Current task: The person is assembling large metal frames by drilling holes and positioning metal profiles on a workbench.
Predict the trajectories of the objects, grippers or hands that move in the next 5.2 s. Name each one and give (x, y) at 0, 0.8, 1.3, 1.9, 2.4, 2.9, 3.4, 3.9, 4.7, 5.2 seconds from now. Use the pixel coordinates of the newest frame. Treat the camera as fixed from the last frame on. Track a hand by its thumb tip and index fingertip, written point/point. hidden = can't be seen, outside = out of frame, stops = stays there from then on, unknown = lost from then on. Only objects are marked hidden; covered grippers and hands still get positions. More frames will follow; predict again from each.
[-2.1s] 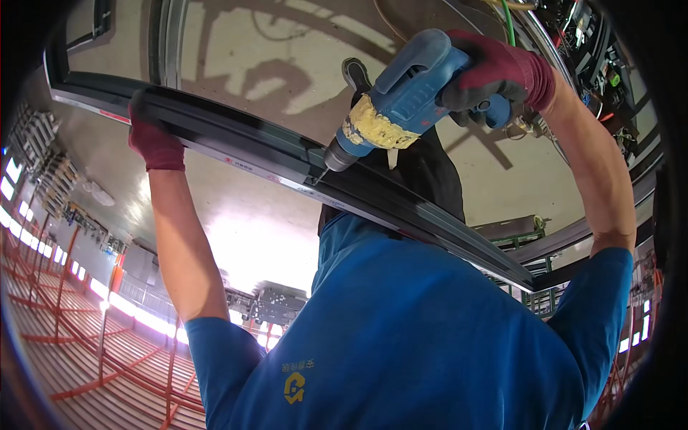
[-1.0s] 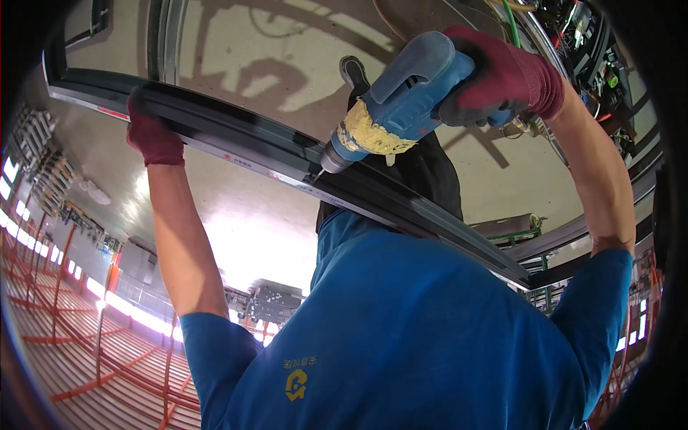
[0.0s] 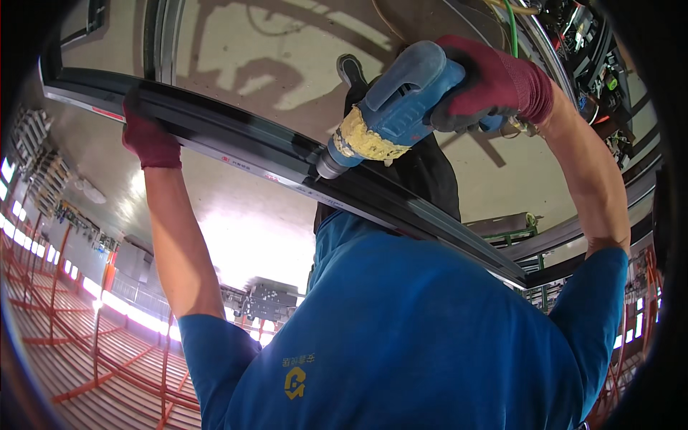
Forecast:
blue cordless drill with yellow tape: (394, 111) (426, 83) (407, 85) (403, 82) (399, 80) (395, 75) (386, 71) (386, 79) (382, 88) (381, 86)
right hand: (446, 124)/(411, 72) (477, 93)/(444, 60) (449, 84)/(421, 56) (439, 80)/(418, 50) (434, 78)/(417, 49) (427, 75)/(420, 63) (429, 73)/(402, 54) (420, 79)/(407, 66) (416, 90)/(407, 60) (414, 93)/(404, 65)

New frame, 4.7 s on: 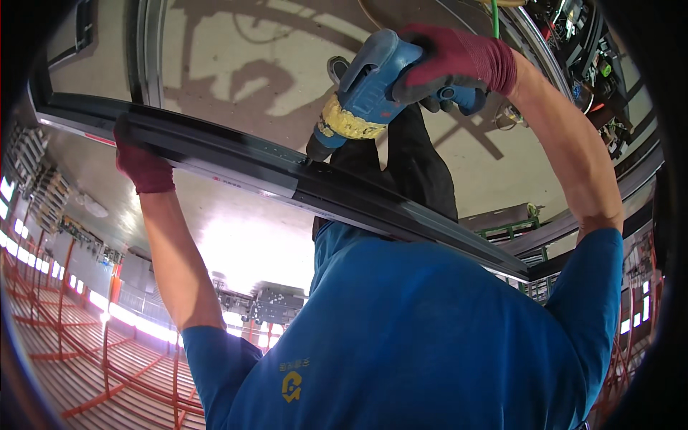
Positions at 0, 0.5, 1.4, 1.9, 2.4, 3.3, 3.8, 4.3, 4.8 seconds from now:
blue cordless drill with yellow tape: (369, 95) (366, 94) (507, 54) hidden hidden outside outside stops
large black rectangular metal frame: (292, 180) (293, 180) (316, 187) (310, 183) (308, 184) (278, 169) (288, 157) (380, 150) (480, 305)
left hand: (120, 119)/(131, 113) (122, 119)/(133, 113) (134, 118)/(145, 111) (137, 110)/(149, 107) (139, 117)/(150, 115) (146, 121)/(156, 120) (142, 91)/(154, 91) (134, 76)/(139, 89) (495, 246)/(516, 232)
right hand: (403, 95)/(393, 64) (400, 100)/(390, 69) (537, 91)/(499, 44) unknown

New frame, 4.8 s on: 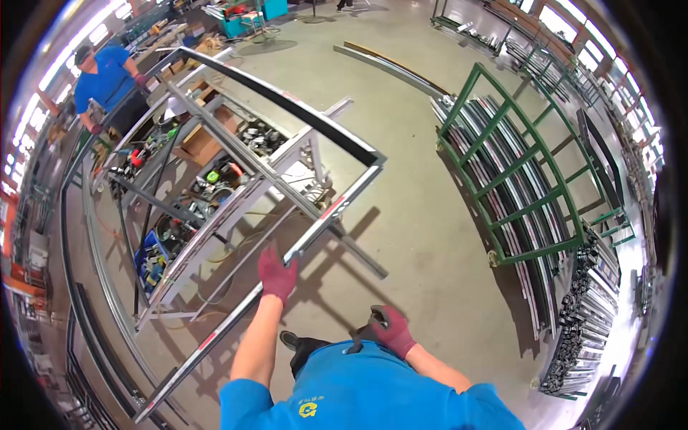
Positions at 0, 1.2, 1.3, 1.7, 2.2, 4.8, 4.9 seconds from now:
large black rectangular metal frame: (263, 286) (300, 238) (301, 233) (333, 194) (333, 194) hidden hidden
left hand: (295, 259)/(270, 247) (291, 253)/(277, 253) (305, 243)/(291, 243) (373, 182)/(365, 185) (371, 119)/(369, 124) (495, 280)/(490, 277) (504, 289)/(498, 286)
right hand: (373, 323)/(376, 309) (454, 169)/(454, 168) (446, 158)/(445, 157) (419, 99)/(419, 100) (422, 92)/(424, 94) unknown

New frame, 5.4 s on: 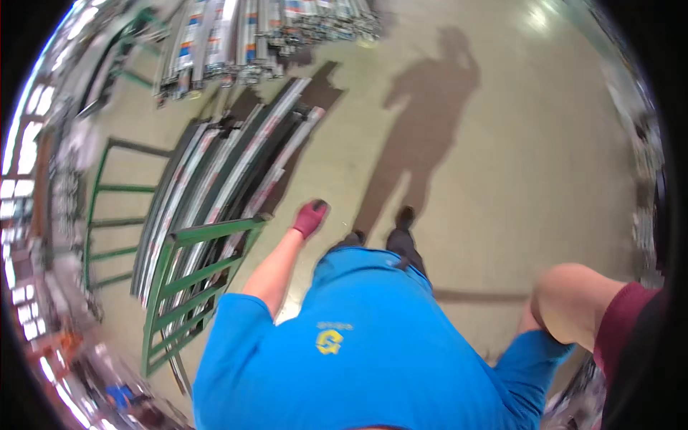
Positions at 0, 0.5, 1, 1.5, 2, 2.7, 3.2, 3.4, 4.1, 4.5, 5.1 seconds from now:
left hand: (325, 202)/(322, 200) (242, 211)/(232, 208) (180, 231)/(177, 235) (181, 231)/(183, 235) (186, 227)/(188, 234) (186, 233)/(183, 241) (180, 235)/(180, 239) (180, 236)/(179, 239) (179, 238)/(177, 238) (181, 239)/(178, 240) (185, 241)/(181, 242)

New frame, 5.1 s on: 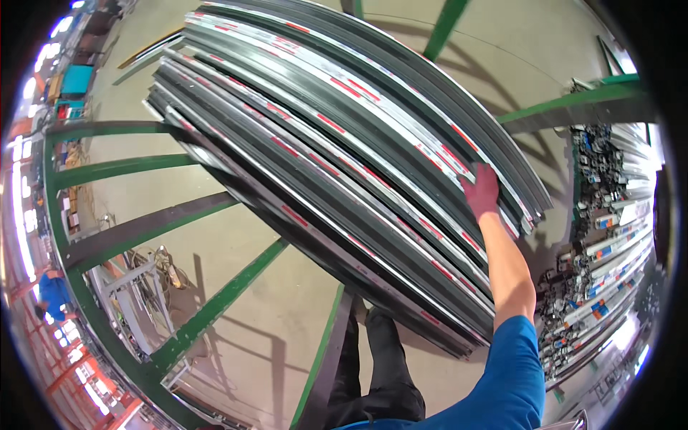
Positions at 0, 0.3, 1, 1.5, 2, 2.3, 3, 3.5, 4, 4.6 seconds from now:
long dark metal profile with white tape: hidden hidden hidden hidden hidden hidden hidden hidden (361, 258) (349, 220)
long dark metal profile with white tape: (376, 107) (382, 113) (359, 127) (358, 152) (356, 168) (350, 174) (354, 163) (384, 138) (383, 174) (383, 174)
right hand: (459, 179)/(474, 165) (457, 180)/(473, 164) (430, 239)/(442, 227) (434, 234)/(455, 214) (435, 251)/(450, 240) (432, 259)/(448, 249) (440, 250)/(457, 237) (451, 225)/(457, 211) (411, 259)/(425, 250) (419, 278)/(421, 272)

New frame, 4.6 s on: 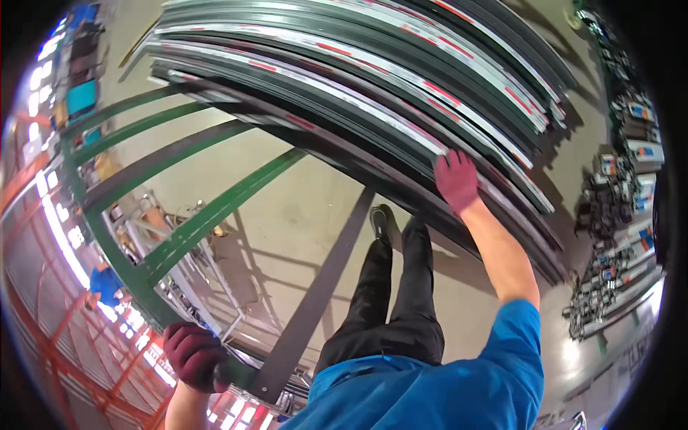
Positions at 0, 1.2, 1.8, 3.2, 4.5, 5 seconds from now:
long dark metal profile with white tape: (349, 113) (322, 134) outside outside outside outside
left hand: (232, 365)/(219, 352) (238, 357)/(222, 348) (346, 426)/(385, 418) outside/(346, 429) outside outside
right hand: (440, 168)/(441, 162) (427, 200)/(428, 166) outside (446, 413)/(435, 411) outside outside

